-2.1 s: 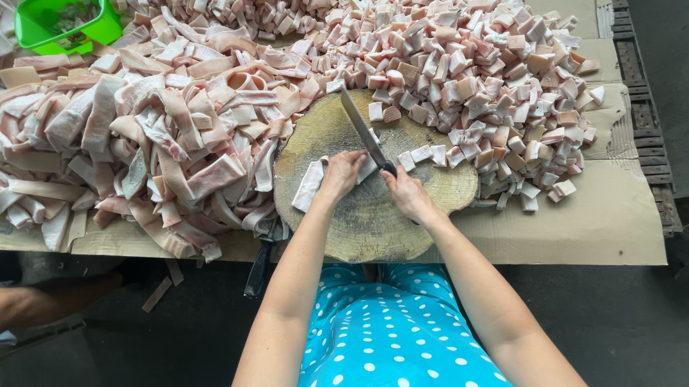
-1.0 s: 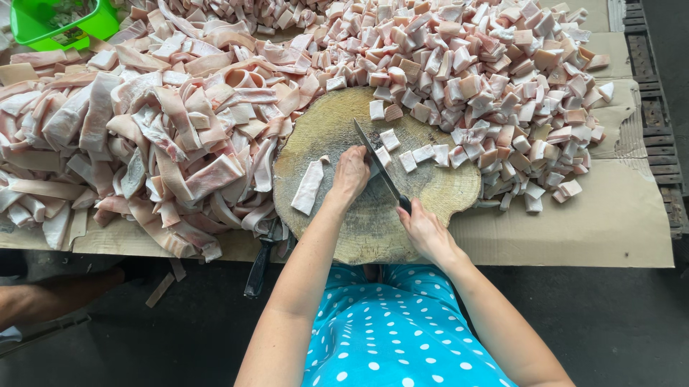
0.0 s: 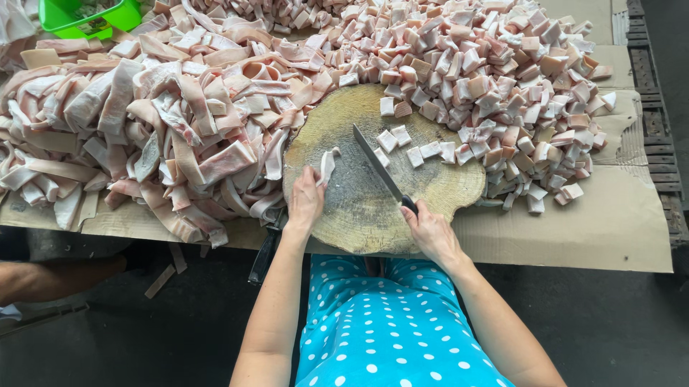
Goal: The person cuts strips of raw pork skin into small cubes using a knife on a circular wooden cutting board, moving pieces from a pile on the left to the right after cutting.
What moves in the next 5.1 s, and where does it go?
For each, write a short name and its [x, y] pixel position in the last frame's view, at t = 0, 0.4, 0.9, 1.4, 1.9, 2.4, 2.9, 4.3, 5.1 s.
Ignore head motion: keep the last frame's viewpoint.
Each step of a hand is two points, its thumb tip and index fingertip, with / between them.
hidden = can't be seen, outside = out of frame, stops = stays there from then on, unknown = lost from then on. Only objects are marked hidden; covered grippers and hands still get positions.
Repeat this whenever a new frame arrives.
large kitchen knife with dark handle: [385, 175] [417, 167] [406, 187] [383, 145] [410, 167] [403, 188] [375, 137] [381, 147] [381, 175]
white pork skin strip: [325, 169] [376, 158] [378, 155] [379, 157] [373, 158] [376, 154] [375, 161] [378, 160] hidden
left hand: [324, 180]/[317, 175] [370, 158]/[368, 148] [369, 153]/[375, 148] [371, 158]/[380, 150] [367, 155]/[370, 150] [369, 153]/[373, 151] [365, 159]/[374, 149] [368, 154]/[375, 151] [240, 169]/[222, 140]
right hand: [403, 208]/[413, 211] [429, 201]/[438, 208] [418, 223]/[432, 225] [396, 179]/[409, 181] [424, 200]/[434, 203] [417, 228]/[431, 227] [386, 169]/[400, 169] [396, 182]/[409, 180] [401, 196]/[402, 212]

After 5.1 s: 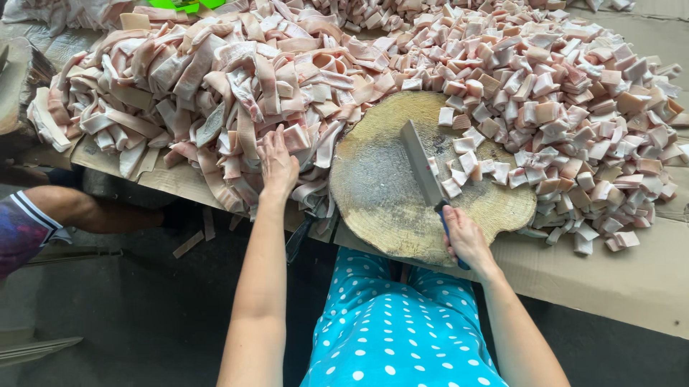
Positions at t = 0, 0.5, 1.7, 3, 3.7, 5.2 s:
large kitchen knife with dark handle: [428, 183] [444, 177] [451, 181] [459, 184] [402, 188] [472, 184]
wide pink pork skin strip: [289, 140] [303, 124] [366, 155] [381, 175] [382, 177] [375, 166]
long curved pork skin strip: hidden hidden [427, 176] [427, 176] [427, 176] [439, 165]
left hand: [290, 155]/[279, 124] [306, 140]/[300, 116] [361, 201]/[364, 191] [416, 219]/[407, 190] [400, 220]/[402, 208] [411, 155]/[421, 156]
right hand: [446, 207]/[443, 223] [455, 208]/[463, 214] [455, 213]/[467, 217] [465, 223]/[468, 228] [417, 226]/[430, 227] [479, 225]/[487, 230]

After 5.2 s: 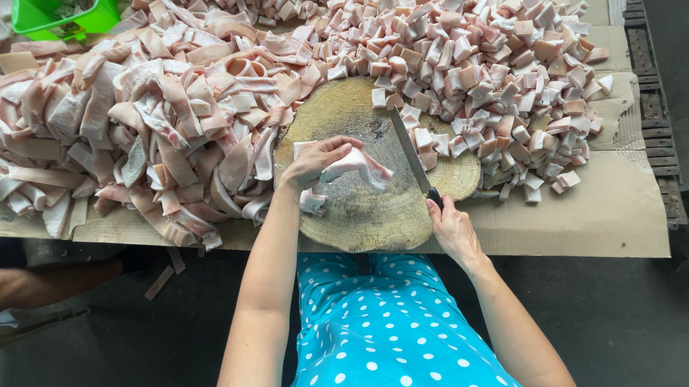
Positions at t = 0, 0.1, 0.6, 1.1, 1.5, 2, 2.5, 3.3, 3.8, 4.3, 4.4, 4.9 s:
large kitchen knife with dark handle: [416, 163] [415, 162] [409, 167] [398, 190] [386, 162] [381, 146] [398, 163] [375, 151] [392, 156] [394, 170] [392, 176] [379, 164]
long curved pork skin strip: [353, 163] [354, 165] [357, 165] [339, 169] [340, 162] [347, 167] [363, 157] [349, 153] [354, 156] [364, 154] [362, 154] [357, 156]
left hand: [350, 147]/[361, 146] [358, 149]/[370, 147] [354, 161]/[347, 142] [368, 156]/[368, 153] [371, 153]/[370, 153] [367, 177]/[365, 146] [367, 163]/[365, 143] [364, 153]/[368, 151] [362, 175]/[355, 144] [374, 160]/[369, 138] [370, 165]/[363, 146] [364, 153]/[362, 156]
right hand: [430, 202]/[439, 205] [428, 201]/[438, 203] [423, 206]/[433, 209] [409, 228]/[424, 228] [398, 198]/[410, 196] [391, 171]/[397, 176] [413, 199]/[423, 201] [388, 185]/[401, 184] [405, 183]/[407, 193] [413, 208]/[422, 213] [414, 215]/[423, 218] [394, 200]/[406, 200]

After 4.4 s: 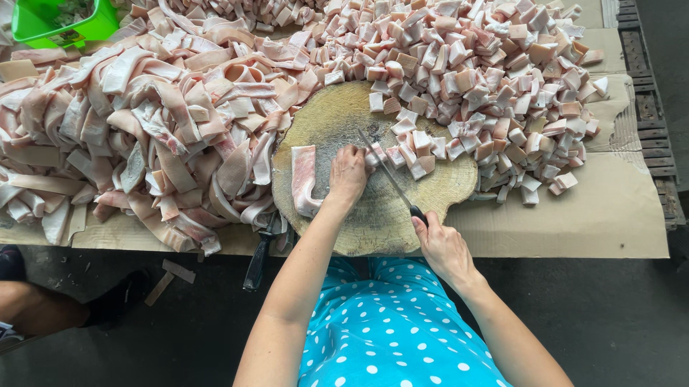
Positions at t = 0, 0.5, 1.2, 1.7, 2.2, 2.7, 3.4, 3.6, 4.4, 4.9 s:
large kitchen knife with dark handle: [393, 181] [380, 169] [399, 167] [392, 185] [376, 167] [360, 146] [405, 143] [390, 174] [365, 139] [389, 160]
left hand: [371, 170]/[364, 151] [365, 158]/[363, 161] [358, 184]/[344, 153] [359, 157]/[359, 151] [360, 161]/[361, 165] [357, 167]/[357, 154] [354, 172]/[350, 142] [371, 168]/[365, 151] [364, 160]/[364, 162] [356, 158]/[354, 146]
right hand: [416, 219]/[425, 222] [395, 204]/[408, 204] [417, 188]/[416, 201] [414, 224]/[428, 223] [395, 198]/[407, 196] [374, 177]/[388, 174] [421, 181]/[431, 184] [408, 213]/[420, 215] [380, 175]/[394, 174] [405, 184]/[412, 194]

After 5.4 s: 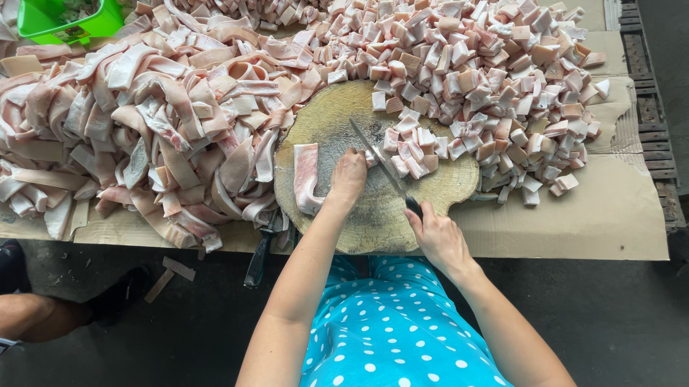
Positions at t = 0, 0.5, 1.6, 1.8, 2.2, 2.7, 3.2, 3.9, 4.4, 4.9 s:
large kitchen knife with dark handle: [388, 173] [380, 167] [415, 147] [430, 135] [381, 174] [399, 170] [412, 161] [394, 174] [386, 183] [363, 155]
wide pink pork skin strip: [306, 177] [306, 177] [306, 177] [306, 177] [308, 175] [342, 167] [341, 163] [338, 171] [332, 175] [327, 181]
long curved pork skin strip: [367, 158] [368, 159] [387, 144] hidden hidden hidden hidden hidden hidden hidden
left hand: [366, 160]/[361, 158] [365, 159]/[362, 162] [373, 158]/[386, 134] [348, 153]/[351, 133] [327, 182]/[289, 166] [341, 160]/[340, 159] [330, 180]/[324, 162] [364, 166]/[358, 149] [355, 161]/[355, 161] [356, 166]/[356, 168]
right hand: [407, 211]/[420, 211] [397, 203]/[410, 201] [424, 173]/[422, 189] [436, 173]/[441, 179] [397, 207]/[408, 208] [413, 204]/[428, 206] [426, 192]/[439, 195] [410, 208]/[420, 211] [406, 217]/[419, 221] [378, 186]/[391, 189]

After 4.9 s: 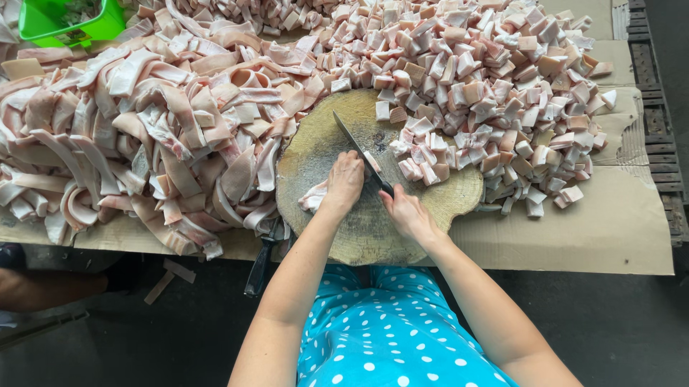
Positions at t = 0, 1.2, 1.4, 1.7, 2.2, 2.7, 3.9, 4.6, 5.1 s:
large kitchen knife with dark handle: [367, 161] [395, 192] [390, 183] [375, 158] [382, 155] [387, 184] [355, 141] [418, 167] [392, 197]
wide pink pork skin strip: [331, 187] [350, 171] [350, 170] [347, 171] [347, 170] [356, 168] [350, 169] [350, 168] [354, 162]
left hand: [360, 171]/[360, 173] [363, 163]/[364, 155] [366, 162]/[365, 162] [367, 163]/[366, 166] [369, 174]/[363, 143] [363, 176]/[354, 157] [356, 165]/[357, 161] [351, 180]/[345, 154] [356, 162]/[355, 160]
right hand: [382, 193]/[396, 196] [412, 231]/[426, 233] [407, 224]/[422, 224] [390, 194]/[402, 194] [394, 176]/[399, 186] [409, 220]/[418, 226] [369, 170]/[382, 172] [429, 204]/[429, 214] [409, 235]/[426, 237]

